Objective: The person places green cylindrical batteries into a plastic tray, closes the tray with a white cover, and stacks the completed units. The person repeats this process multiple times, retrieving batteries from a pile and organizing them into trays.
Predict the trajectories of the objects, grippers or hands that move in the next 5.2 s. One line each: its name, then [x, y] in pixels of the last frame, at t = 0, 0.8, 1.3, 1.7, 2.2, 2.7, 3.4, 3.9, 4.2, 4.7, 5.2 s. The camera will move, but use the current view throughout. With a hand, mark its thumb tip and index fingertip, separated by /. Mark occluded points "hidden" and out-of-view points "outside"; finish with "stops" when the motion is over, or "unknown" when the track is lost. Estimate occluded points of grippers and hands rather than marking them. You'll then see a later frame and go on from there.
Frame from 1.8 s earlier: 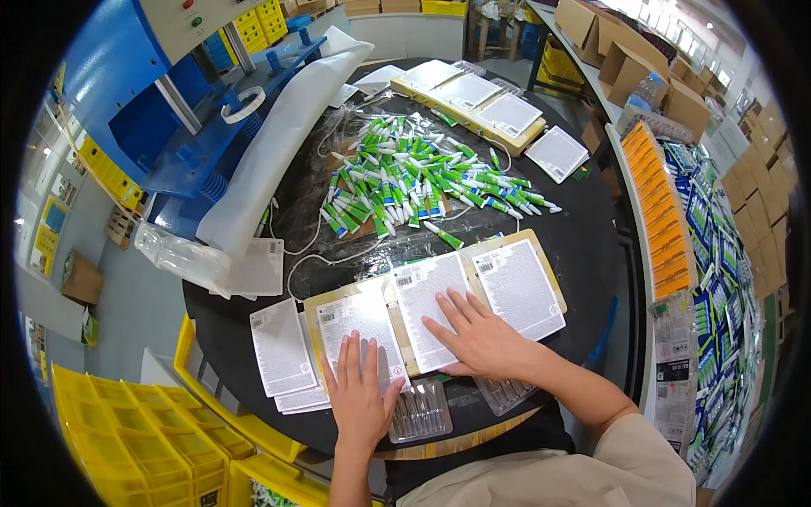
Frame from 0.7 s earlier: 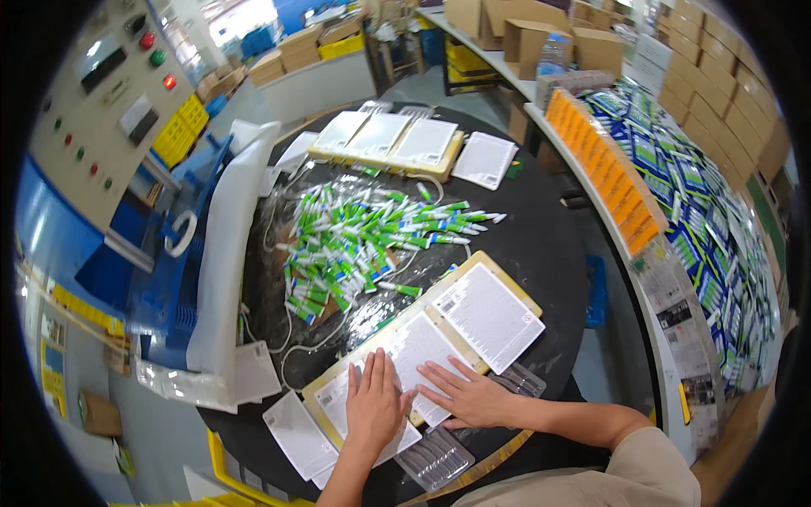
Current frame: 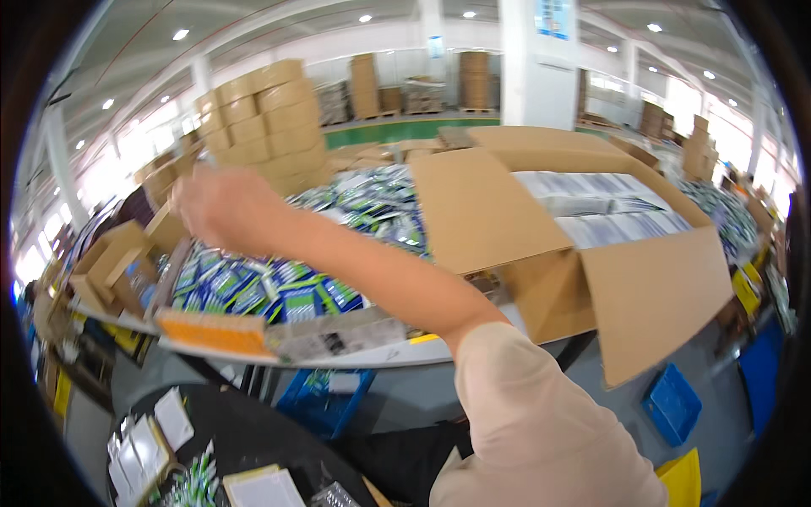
stack of white-backed cards: hidden hidden hidden hidden [575, 218] [572, 221] [576, 219] [573, 138] [464, 210] [349, 363] [353, 357]
bunch of blue Super Glue cards: hidden [643, 204] [643, 204] [643, 204] [643, 204] [643, 204] [643, 204] [643, 204] [643, 204] [633, 208] [623, 213]
left hand: outside [327, 426]/[316, 414] [383, 419]/[374, 419] [377, 426]/[375, 423] [376, 430]/[373, 428] [379, 431]/[375, 432] [378, 429]/[374, 432] [387, 394]/[384, 389] [353, 368]/[333, 315] [355, 384]/[345, 378] [357, 373]/[350, 372]
right hand: [196, 222]/[189, 209] [607, 221]/[606, 207] [583, 231]/[575, 220] [586, 227]/[569, 216] [585, 223]/[578, 203] [586, 229]/[561, 215] [582, 217]/[574, 212] [582, 136]/[585, 128] [483, 201]/[458, 182] [605, 161]/[600, 156] [633, 219]/[623, 212]

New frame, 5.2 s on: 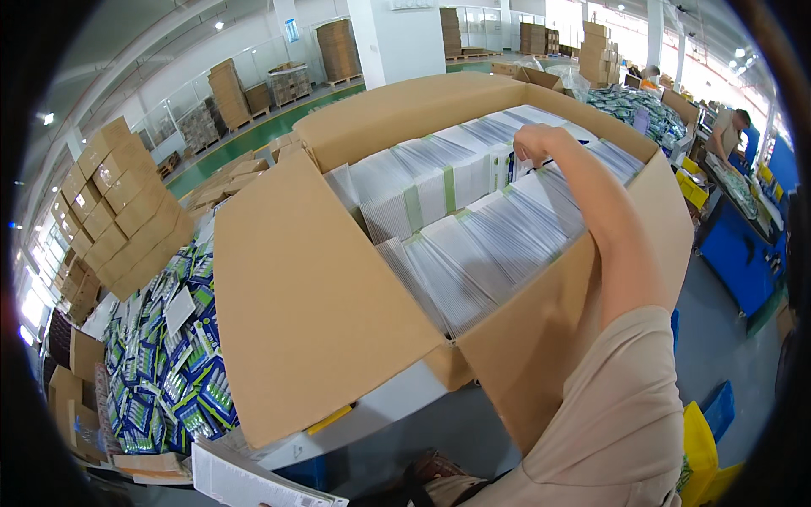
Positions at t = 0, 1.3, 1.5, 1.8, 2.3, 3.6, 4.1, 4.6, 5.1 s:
stack of white-backed cards: [253, 482] outside outside outside outside outside outside outside outside
bunch of blue Super Glue cards: [526, 165] [106, 145] hidden hidden hidden hidden hidden hidden hidden
left hand: [262, 503]/[262, 490] outside outside outside outside outside outside outside outside
right hand: [542, 167]/[525, 160] outside [119, 483]/[120, 475] unknown

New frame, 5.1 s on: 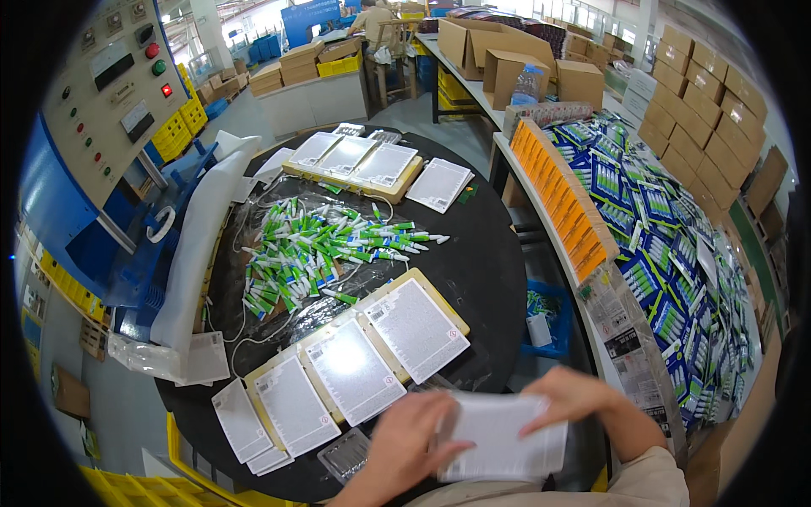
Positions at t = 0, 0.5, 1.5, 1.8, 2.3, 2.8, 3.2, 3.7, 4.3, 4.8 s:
stack of white-backed cards: [503, 436] [463, 278] [456, 279] [453, 261] [463, 278] stops
round black turntable: [340, 279] [340, 279] [340, 279] [340, 279] [340, 279] [340, 279] [331, 283] [319, 279] [316, 293] [299, 289]
left hand: [468, 443]/[452, 405] [232, 501]/[230, 493] outside/[300, 500] outside/[300, 506] outside/[307, 505] [314, 506]/[324, 491] [315, 503]/[323, 487] [315, 503]/[321, 486] [322, 504]/[338, 485] [254, 483]/[259, 464]
right hand: [520, 437]/[521, 413] [477, 281]/[479, 278] [411, 269]/[408, 224] [393, 265]/[394, 229] [453, 271]/[471, 252] [494, 237]/[507, 227] [499, 276]/[497, 265] [519, 231]/[509, 238] [493, 450]/[489, 459] [469, 408]/[459, 409]

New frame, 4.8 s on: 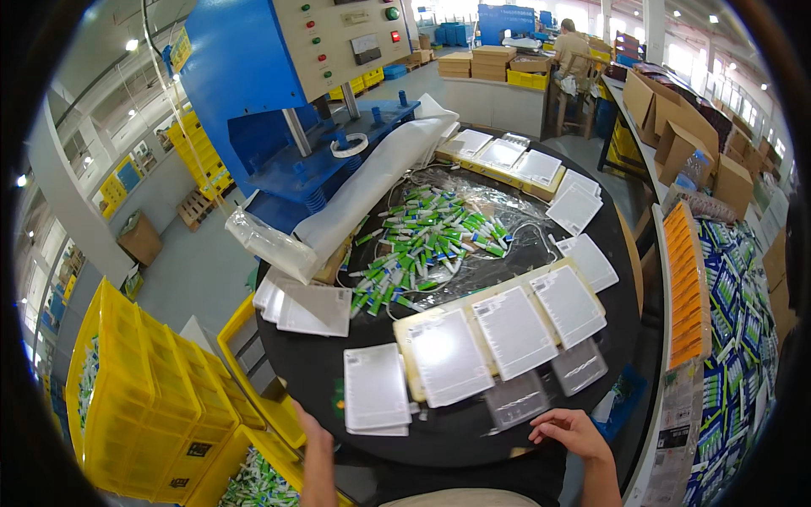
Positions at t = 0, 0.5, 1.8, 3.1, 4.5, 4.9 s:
round black turntable: [437, 260] [449, 275] [463, 272] stops
super glue blister pack: [446, 356] [446, 356] [413, 368] hidden hidden hidden
super glue blister pack: [513, 332] [466, 347] hidden hidden hidden hidden
super glue blister pack: [568, 304] [568, 304] [535, 327] hidden hidden hidden
clear plastic blister tray: hidden hidden hidden [434, 406] [386, 337] [387, 336]
left hand: [291, 397]/[306, 385] [259, 347]/[277, 344] [341, 343]/[363, 340] [425, 442]/[427, 428] [386, 368]/[386, 362] [386, 368]/[386, 360]
right hand: [540, 426]/[531, 424] [477, 405]/[477, 377] [517, 366]/[520, 342] [647, 401]/[642, 395] [466, 368]/[463, 363] [457, 367]/[457, 360]

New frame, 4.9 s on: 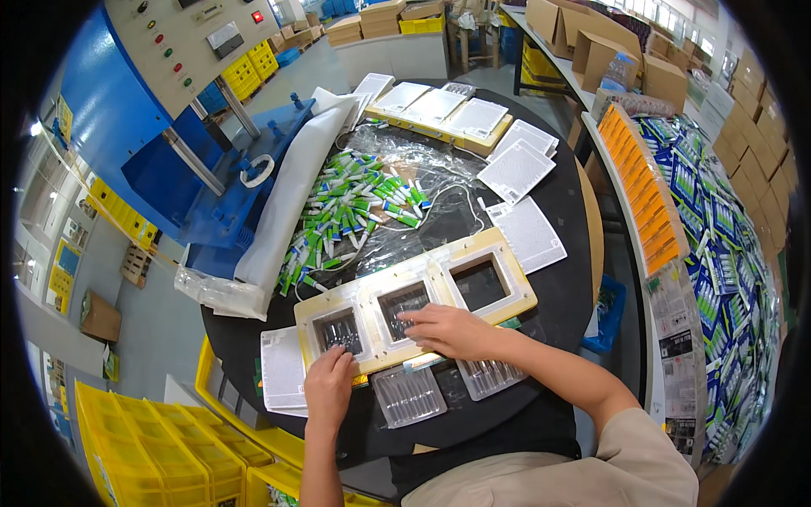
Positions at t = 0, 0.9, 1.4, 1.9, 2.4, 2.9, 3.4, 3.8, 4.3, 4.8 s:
clear plastic blister tray: [492, 374] [493, 364] [479, 281] [471, 280] stops
green and white glue tube: hidden hidden hidden [341, 222] [298, 323] [311, 327] stops
green and white glue tube: hidden hidden hidden hidden [423, 253] [414, 254] [332, 329] [325, 334] [320, 335] [311, 327]
left hand: [350, 364]/[346, 357] [496, 394]/[472, 355] [450, 378]/[422, 345] [364, 247]/[359, 242] [323, 365]/[319, 350] [348, 373]/[335, 357] [346, 372]/[335, 351] [346, 370]/[336, 351] [344, 370]/[336, 350] [300, 322]/[289, 305]
right hand: [419, 342]/[416, 334] [501, 386]/[496, 380] [490, 314]/[486, 307] [404, 221]/[410, 214] [425, 230]/[419, 225] [428, 261]/[426, 249] [359, 354]/[347, 344] [352, 347]/[338, 340] [352, 356]/[345, 340] [326, 284]/[330, 276]

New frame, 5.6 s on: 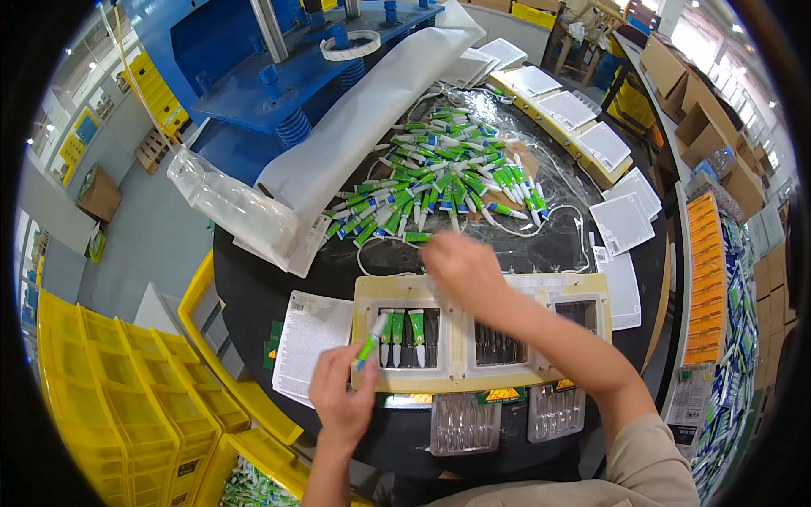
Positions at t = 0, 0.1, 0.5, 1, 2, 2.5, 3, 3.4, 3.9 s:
green and white glue tube: [370, 342] [409, 355] [420, 359] [419, 360] [410, 356] [392, 356] [431, 376] [448, 341] [428, 323]
green and white glue tube: [417, 237] [418, 237] [466, 297] [431, 331] stops
left hand: [371, 359]/[362, 341] [405, 371]/[399, 354] [415, 370]/[417, 351] [408, 368]/[419, 342] [399, 366]/[415, 339] [389, 365]/[396, 340] [437, 390]/[410, 340] [422, 385]/[418, 348] [417, 380]/[407, 341]
right hand: [431, 270]/[430, 260] [428, 245]/[429, 234] [476, 308]/[474, 291] [454, 353]/[448, 335] [433, 363]/[426, 334] [440, 347]/[434, 326] [440, 386]/[431, 368] [468, 355]/[459, 331] [429, 366]/[418, 334]

